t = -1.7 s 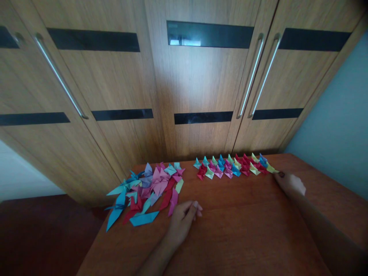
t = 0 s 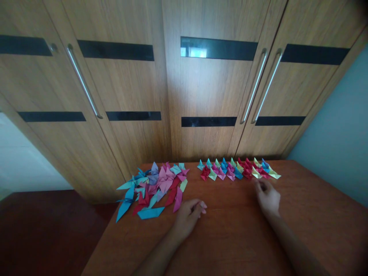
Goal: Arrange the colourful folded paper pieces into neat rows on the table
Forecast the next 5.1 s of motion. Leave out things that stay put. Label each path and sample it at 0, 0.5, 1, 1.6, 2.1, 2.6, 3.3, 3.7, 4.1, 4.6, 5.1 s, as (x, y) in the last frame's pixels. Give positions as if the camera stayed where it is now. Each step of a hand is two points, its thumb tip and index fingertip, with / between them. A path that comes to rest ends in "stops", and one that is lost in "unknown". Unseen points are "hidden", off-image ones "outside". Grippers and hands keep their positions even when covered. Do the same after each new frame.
light pink paper boat: (166, 186) (166, 186) (166, 186) (166, 186) (164, 187) (192, 189) (208, 208) (208, 206) (210, 201) (281, 178) (276, 181)
left hand: (203, 203)/(206, 209) (189, 194)/(193, 193) (156, 188)/(153, 184) (160, 193)/(161, 189) (162, 189)/(163, 189) (186, 192)/(189, 189) (206, 207)/(206, 206) (205, 204)/(206, 206) (205, 204)/(205, 201) (206, 206)/(206, 203) (205, 206)/(207, 204)
right hand: (257, 183)/(256, 182) (226, 190)/(223, 190) (226, 190)/(224, 191) (226, 190)/(224, 192) (226, 190)/(224, 192) (225, 191)/(222, 193) (214, 206)/(212, 207) (214, 205)/(213, 207) (219, 200)/(217, 201) (285, 184)/(287, 186) (279, 184)/(283, 186)

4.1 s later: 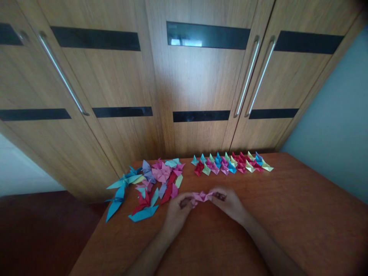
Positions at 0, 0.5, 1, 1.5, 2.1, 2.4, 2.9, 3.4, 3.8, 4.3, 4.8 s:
light pink paper boat: (202, 197) (273, 170) (268, 173) stops
magenta paper boat: hidden hidden hidden hidden hidden hidden hidden hidden (174, 173) (199, 195) (201, 200)
left hand: (196, 201)/(197, 197) (197, 202)/(198, 199) (197, 203)/(199, 200) (197, 203)/(199, 200) (196, 203)/(199, 201) (196, 203)/(199, 200) (187, 179)/(188, 176) (177, 172)/(180, 170) (172, 173)/(174, 172) (190, 192)/(190, 189) (197, 200)/(197, 200)
right hand: (210, 196)/(209, 197) (277, 177)/(279, 178) (271, 177)/(275, 178) (270, 176)/(274, 178) (269, 175)/(270, 178) (223, 182)/(225, 188) (217, 185)/(219, 190) (219, 182)/(220, 189) (219, 183)/(220, 190) (208, 199)/(206, 194) (207, 201)/(206, 201)

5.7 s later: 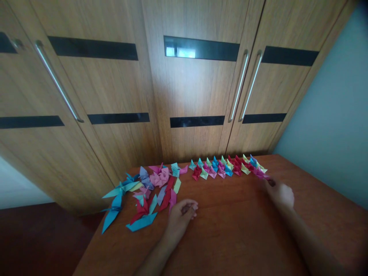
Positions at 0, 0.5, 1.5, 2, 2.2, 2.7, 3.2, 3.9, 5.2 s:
magenta paper boat: (183, 170) (183, 170) (183, 170) (183, 170) (184, 172) (184, 175) (189, 190) (197, 205) (247, 179)
left hand: (197, 205)/(197, 205) (196, 205)/(197, 206) (197, 204)/(198, 205) (188, 180)/(189, 174) (190, 171)/(190, 166) (182, 176)/(185, 175) (183, 180)/(185, 175) (194, 200)/(196, 197) (197, 211)/(201, 203)
right hand: (263, 179)/(266, 179) (256, 179)/(259, 179) (234, 185)/(235, 185) (212, 191)/(213, 195) (212, 191)/(212, 195) (212, 191)/(213, 195) (212, 192)/(211, 196) (203, 208)/(203, 210) (251, 183)/(253, 183)

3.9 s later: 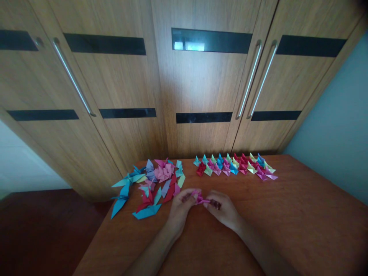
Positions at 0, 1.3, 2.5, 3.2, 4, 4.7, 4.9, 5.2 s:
magenta paper boat: (200, 199) (253, 177) stops
light teal paper boat: (179, 172) (179, 172) (179, 172) (181, 171) (183, 169) (206, 199) stops
left hand: (197, 195)/(199, 192) (199, 205)/(204, 198) (198, 202)/(202, 196) (177, 173)/(179, 171) (179, 173)/(179, 171) (200, 201)/(202, 199) (202, 203)/(203, 199) (202, 202)/(204, 202)
right hand: (206, 203)/(205, 205) (257, 182)/(259, 182) (247, 179)/(248, 177) (226, 187)/(224, 189) (226, 187)/(224, 189) (214, 199)/(211, 198) (211, 204)/(209, 203) (211, 202)/(210, 203)

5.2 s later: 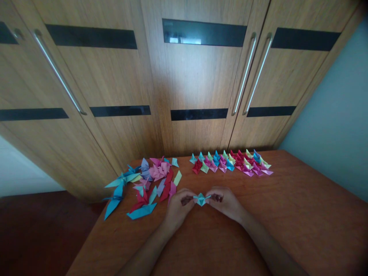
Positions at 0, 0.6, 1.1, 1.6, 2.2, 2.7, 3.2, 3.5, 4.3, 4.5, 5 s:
light teal paper boat: (201, 199) (228, 173) (239, 174) stops
light teal paper boat: (175, 163) (175, 163) (175, 163) (175, 163) hidden hidden (189, 160) (201, 186) (208, 197) (213, 188) (233, 176)
left hand: (198, 200)/(199, 200) (195, 198)/(196, 196) (195, 199)/(197, 198) (195, 199)/(197, 198) (179, 164)/(183, 161) (178, 163)/(179, 165) (187, 162)/(191, 159) (197, 185)/(200, 182) (201, 200)/(205, 199) (208, 193)/(211, 193) (233, 181)/(234, 184)
right hand: (206, 200)/(206, 201) (233, 178)/(233, 177) (242, 178)/(245, 181) (241, 177)/(244, 179) (215, 189)/(218, 194) (217, 187)/(220, 194) (216, 186)/(215, 190) (209, 193)/(207, 185) (214, 191)/(213, 195) (223, 187)/(222, 190) (241, 186)/(241, 191)

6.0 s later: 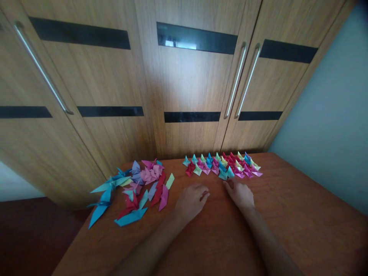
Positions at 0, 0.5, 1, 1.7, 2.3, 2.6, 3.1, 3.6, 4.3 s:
light teal paper boat: hidden hidden hidden hidden (122, 204) (110, 191) (188, 197) (195, 193) (198, 196)
left hand: (208, 194)/(208, 197) (169, 211)/(173, 210) (135, 209)/(139, 205) (128, 210)/(131, 205) (119, 207)/(126, 200) (110, 197)/(110, 193) (181, 191)/(179, 198) (189, 192)/(188, 197) (194, 198)/(195, 194)
right hand: (226, 182)/(229, 184) (226, 180)/(228, 183) (226, 182)/(228, 184) (220, 189)/(222, 193) (220, 189)/(221, 194) (220, 189)/(221, 194) (208, 195)/(205, 190) (206, 199)/(199, 193) (205, 195)/(204, 197)

